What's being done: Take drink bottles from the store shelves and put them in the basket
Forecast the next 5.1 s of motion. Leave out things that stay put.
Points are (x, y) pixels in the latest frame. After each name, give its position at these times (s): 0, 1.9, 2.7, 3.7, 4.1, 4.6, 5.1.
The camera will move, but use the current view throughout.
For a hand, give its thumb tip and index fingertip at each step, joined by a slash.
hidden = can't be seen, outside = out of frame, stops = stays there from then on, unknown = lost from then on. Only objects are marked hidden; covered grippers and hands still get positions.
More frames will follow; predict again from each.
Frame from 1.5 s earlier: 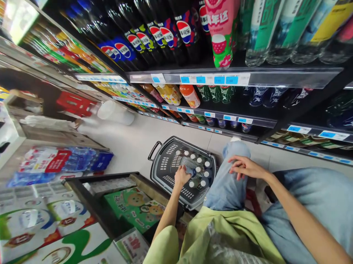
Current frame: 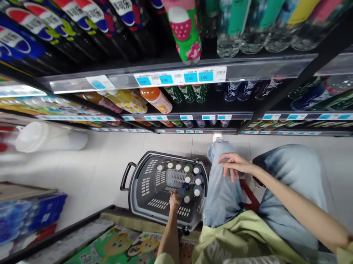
blue-label sports drink bottle: hidden (231, 88) (243, 130) (254, 135) (251, 137) (253, 141) (255, 144)
left hand: (179, 198)/(180, 194) (234, 86)/(226, 75) (254, 122)/(249, 122) (252, 162)/(235, 143) (238, 159)/(233, 148) (249, 163)/(235, 145) (246, 165)/(236, 155)
right hand: (221, 165)/(219, 165) (221, 168)/(218, 167) (232, 142)/(242, 126) (273, 119)/(253, 121) (276, 119)/(256, 121) (273, 118)/(264, 122) (276, 120)/(269, 124)

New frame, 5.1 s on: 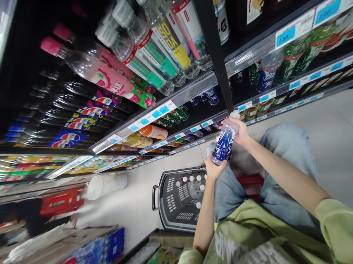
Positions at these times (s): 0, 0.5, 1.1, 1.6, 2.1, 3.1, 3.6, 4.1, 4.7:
blue-label sports drink bottle: (226, 139) (227, 138) (228, 140) (225, 142) (227, 142) (223, 146) (210, 185) (206, 185) (195, 201)
left hand: (227, 159)/(219, 153) (230, 159)/(219, 145) (232, 162)/(220, 147) (229, 165)/(220, 155) (235, 164)/(223, 148) unknown
right hand: (228, 116)/(227, 120) (227, 116)/(227, 119) (227, 117)/(227, 121) (224, 121)/(223, 124) (224, 120)/(224, 124) (222, 123)/(221, 127) (203, 163)/(205, 164) (205, 194)/(200, 179) (207, 186)/(206, 179)

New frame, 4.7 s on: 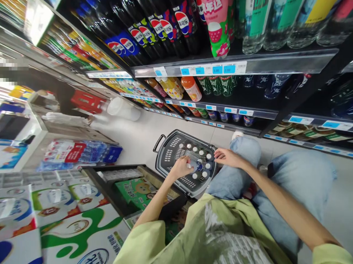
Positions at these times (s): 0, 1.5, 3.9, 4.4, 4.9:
left hand: (191, 168)/(189, 165) (198, 170)/(198, 166) (197, 169)/(196, 164) stops
right hand: (213, 162)/(214, 156) (213, 154)/(214, 153) (212, 154)/(212, 153) (212, 154)/(211, 153) (208, 152)/(210, 151)

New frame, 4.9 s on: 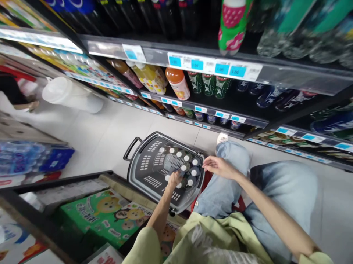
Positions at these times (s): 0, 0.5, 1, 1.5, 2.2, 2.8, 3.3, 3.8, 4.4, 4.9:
blue-label sports drink bottle: hidden hidden hidden hidden (262, 126) (252, 143) stops
left hand: (181, 177)/(181, 173) (198, 147)/(198, 146) (282, 94)/(280, 76) (286, 85)/(285, 77) (275, 128)/(258, 129) (243, 173)/(236, 143) (236, 160)/(237, 146) (233, 159)/(237, 149) (235, 159)/(235, 154) (232, 161)/(236, 149)
right hand: (204, 168)/(204, 165) (230, 149)/(226, 147) (262, 138)/(256, 138) (259, 136)/(254, 137) (246, 137)/(261, 125) (246, 141)/(248, 138) (272, 133)/(248, 132) (273, 132)/(248, 131) (274, 130)/(259, 128) (269, 135)/(264, 136)

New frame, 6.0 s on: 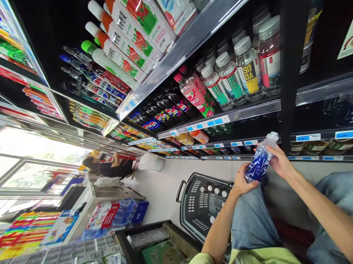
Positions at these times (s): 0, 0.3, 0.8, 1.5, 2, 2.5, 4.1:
blue-label sports drink bottle: (260, 160) (264, 160) (263, 159) (267, 160) (268, 162) (268, 162) (245, 197)
left hand: (261, 183)/(250, 164) (260, 181)/(248, 163) (259, 180)/(249, 165) (264, 183)/(251, 165) (268, 188)/(255, 166) (267, 186)/(256, 168) (235, 203)/(243, 207)
right hand: (264, 146)/(266, 142) (268, 144)/(269, 142) (270, 143)/(267, 142) (275, 143)/(272, 142) (274, 144)/(272, 142) (274, 143)/(273, 143) (240, 194)/(243, 179)

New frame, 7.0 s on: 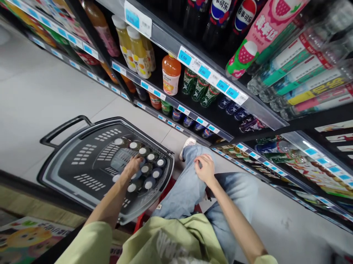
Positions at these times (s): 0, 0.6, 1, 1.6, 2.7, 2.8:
green-label sports drink bottle: (209, 96) (209, 96) (209, 96) (209, 96) (203, 105) (203, 107)
right hand: (198, 161)/(194, 164) (195, 162)/(191, 164) (205, 157)/(202, 155) (213, 147)/(212, 140) (205, 93)/(208, 94) (206, 97)/(209, 98)

